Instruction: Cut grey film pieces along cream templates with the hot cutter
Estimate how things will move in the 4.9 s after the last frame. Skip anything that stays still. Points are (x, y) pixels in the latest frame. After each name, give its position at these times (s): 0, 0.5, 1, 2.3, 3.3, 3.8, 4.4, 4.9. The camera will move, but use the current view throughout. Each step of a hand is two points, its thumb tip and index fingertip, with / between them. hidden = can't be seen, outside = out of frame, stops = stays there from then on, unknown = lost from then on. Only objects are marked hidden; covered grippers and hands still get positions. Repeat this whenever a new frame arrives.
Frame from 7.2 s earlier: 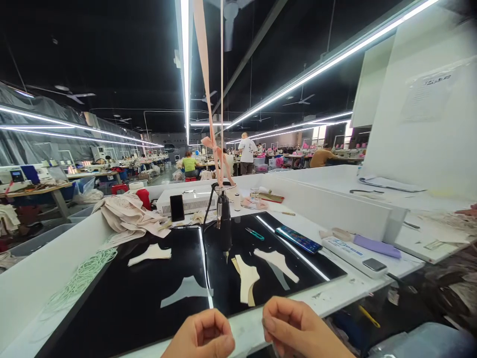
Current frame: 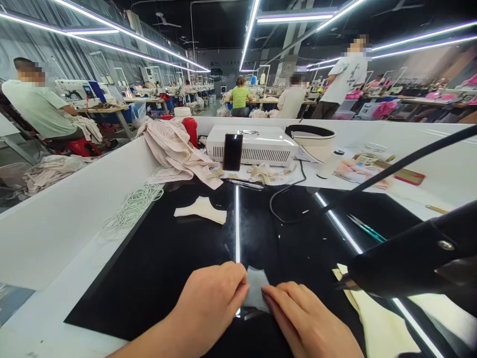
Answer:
black hot cutter: (425, 256) (425, 256) (425, 256) (425, 256) (425, 256) (425, 256) (420, 245) (383, 241)
T-shaped grey film piece: (255, 287) (255, 287) (256, 288) (260, 280) (261, 276) (272, 301) (279, 311) (281, 310)
left hand: (240, 284)/(240, 294) (239, 285)/(239, 294) (239, 282)/(238, 293) (265, 304)/(264, 291) (274, 315)/(270, 293) (281, 329)/(270, 306) (289, 341)/(274, 311) (288, 345)/(272, 310)

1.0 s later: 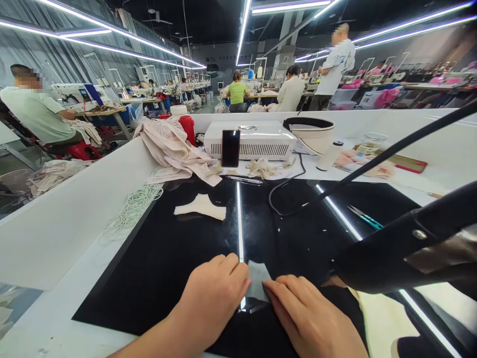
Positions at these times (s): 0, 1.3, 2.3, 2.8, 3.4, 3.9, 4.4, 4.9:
black hot cutter: (417, 246) (417, 246) (417, 246) (417, 246) (411, 230) (376, 228) (371, 219) (357, 217)
T-shaped grey film piece: (256, 280) (261, 272) (261, 269) (272, 292) (280, 302) stops
left hand: (240, 275)/(240, 286) (266, 296)/(265, 283) (274, 305)/(270, 285) (281, 319)/(271, 297) (290, 331)/(275, 302) (289, 334)/(273, 302) (289, 328)/(273, 302) (289, 329)/(272, 300)
right hand: (280, 291)/(266, 287) (277, 291)/(265, 287) (282, 293)/(267, 275) unknown

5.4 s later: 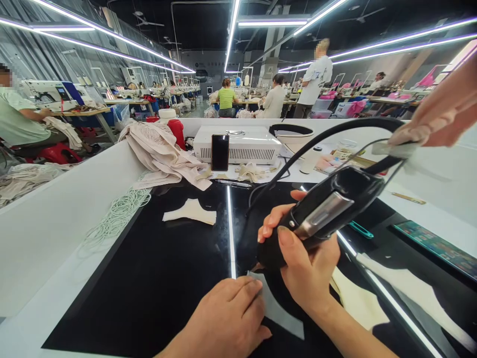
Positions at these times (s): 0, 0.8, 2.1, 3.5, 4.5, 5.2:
black hot cutter: (319, 215) (468, 282) (357, 239) (295, 222) (330, 229) (364, 242)
T-shaped grey film piece: (268, 301) (263, 298) (251, 294) (243, 293) (260, 299) (263, 315)
left hand: (280, 330)/(264, 303) (273, 342)/(270, 302) (219, 259)/(231, 262) (221, 295)/(223, 284) (207, 288)/(230, 290) (240, 326)/(260, 296)
right hand: (276, 223)/(292, 200) (396, 294)/(393, 241) (307, 261)/(312, 217) (239, 246)/(251, 215) (271, 250)/(279, 216) (309, 263)/(313, 225)

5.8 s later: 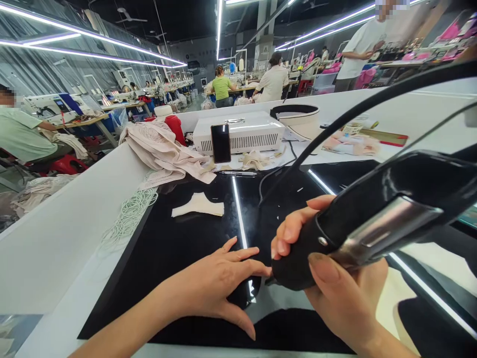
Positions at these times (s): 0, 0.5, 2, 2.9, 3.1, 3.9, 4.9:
black hot cutter: (376, 219) (364, 223) (403, 222) (358, 210) (356, 210) (347, 253) (398, 215)
T-shaped grey film piece: (277, 297) (277, 298) (261, 275) (252, 265) (252, 267) (253, 274) (269, 274)
left hand: (261, 341)/(279, 278) (262, 345)/(279, 278) (234, 268)/(239, 274) (260, 323)/(265, 263) (262, 326)/(267, 262) (260, 325)/(268, 265) (259, 284)/(267, 284)
right hand: (308, 248)/(312, 208) (303, 243)/(310, 211) (346, 234)/(347, 199) (297, 231)/(311, 198) (292, 227)/(308, 198) (300, 268)/(306, 225) (346, 219)/(366, 191)

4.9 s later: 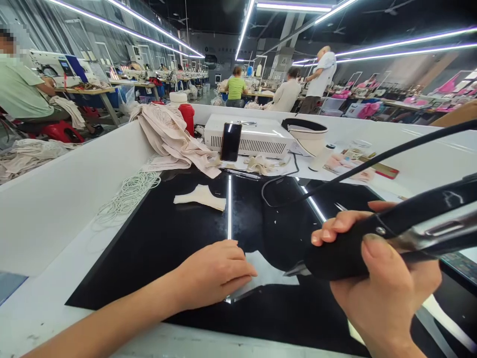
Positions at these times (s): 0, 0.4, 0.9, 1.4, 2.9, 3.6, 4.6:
black hot cutter: (402, 231) (387, 238) (390, 225) (387, 242) (393, 217) (388, 209) (431, 203)
T-shaped grey film piece: (261, 271) (262, 272) (265, 267) (265, 268) (256, 279) (256, 277) (251, 271)
left hand: (251, 278)/(258, 280) (250, 291)/(260, 281) (251, 310)/(264, 286) (251, 317)/(265, 288) (261, 328)/(270, 288) (260, 325)/(270, 288) (243, 264)/(241, 268)
right hand: (354, 228)/(374, 207) (331, 251)/(340, 216) (329, 229)/(345, 208) (327, 251)/(337, 221) (327, 221)/(345, 201) (331, 210)/(351, 195) (361, 262)/(428, 251)

